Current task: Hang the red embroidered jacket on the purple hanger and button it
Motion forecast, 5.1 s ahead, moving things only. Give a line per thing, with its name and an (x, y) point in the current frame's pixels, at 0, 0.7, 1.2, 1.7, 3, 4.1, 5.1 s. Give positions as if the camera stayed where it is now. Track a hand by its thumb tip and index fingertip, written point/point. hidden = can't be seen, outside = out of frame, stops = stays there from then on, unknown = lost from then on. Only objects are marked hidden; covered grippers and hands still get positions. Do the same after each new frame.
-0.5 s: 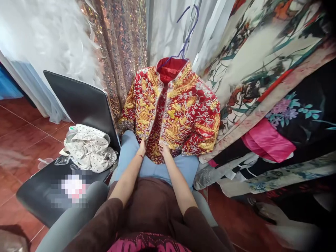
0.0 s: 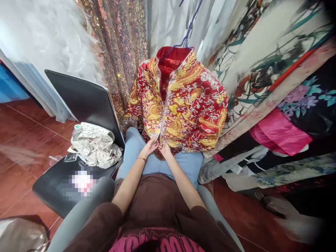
left hand: (156, 137)/(156, 139) (161, 141)/(159, 143) (161, 141)/(159, 142) (160, 140)/(159, 141) (160, 138)/(154, 147) (163, 140)/(159, 144) (160, 145)/(159, 145)
right hand: (160, 141)/(162, 143) (161, 142)/(163, 143) (161, 141)/(162, 142) (161, 141)/(162, 141) (162, 141)/(167, 137) (165, 140)/(165, 138) (159, 142)/(158, 150)

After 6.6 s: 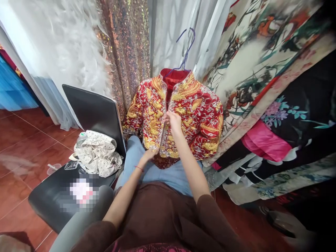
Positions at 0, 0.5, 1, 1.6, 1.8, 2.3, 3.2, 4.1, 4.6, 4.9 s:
red and gold embroidered jacket: (172, 119) (175, 119) (172, 119) (172, 118) (173, 121) (170, 120) (179, 115) (177, 117) (177, 114) (177, 114)
left hand: (161, 148)/(156, 151) (168, 122)/(167, 122) (154, 77)/(150, 76) (154, 76)/(150, 78) (154, 82)/(148, 87) (147, 77)/(140, 83) (157, 84)/(149, 85) (157, 83)/(152, 83) stops
right hand: (167, 110)/(165, 114) (169, 92)/(166, 97) (201, 93)/(208, 91) (203, 87)/(206, 94) (207, 91)/(211, 100) (208, 87)/(215, 99) (203, 92)/(210, 103) (198, 59)/(195, 56) (197, 33)/(189, 37) (197, 33)/(190, 35)

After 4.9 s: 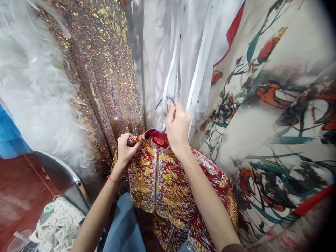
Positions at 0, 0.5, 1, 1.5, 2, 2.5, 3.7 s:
left hand: (140, 139)/(134, 141) (143, 143)/(140, 139) (131, 139)/(129, 132) (124, 138)/(125, 139) (123, 147)/(126, 148) (142, 168)/(134, 162) (152, 169)/(144, 166)
right hand: (171, 104)/(166, 102) (172, 103)/(167, 109) (182, 138)/(182, 128) (228, 187)/(230, 189) (220, 181)/(218, 186) (191, 195)/(192, 194) (154, 189)/(152, 191)

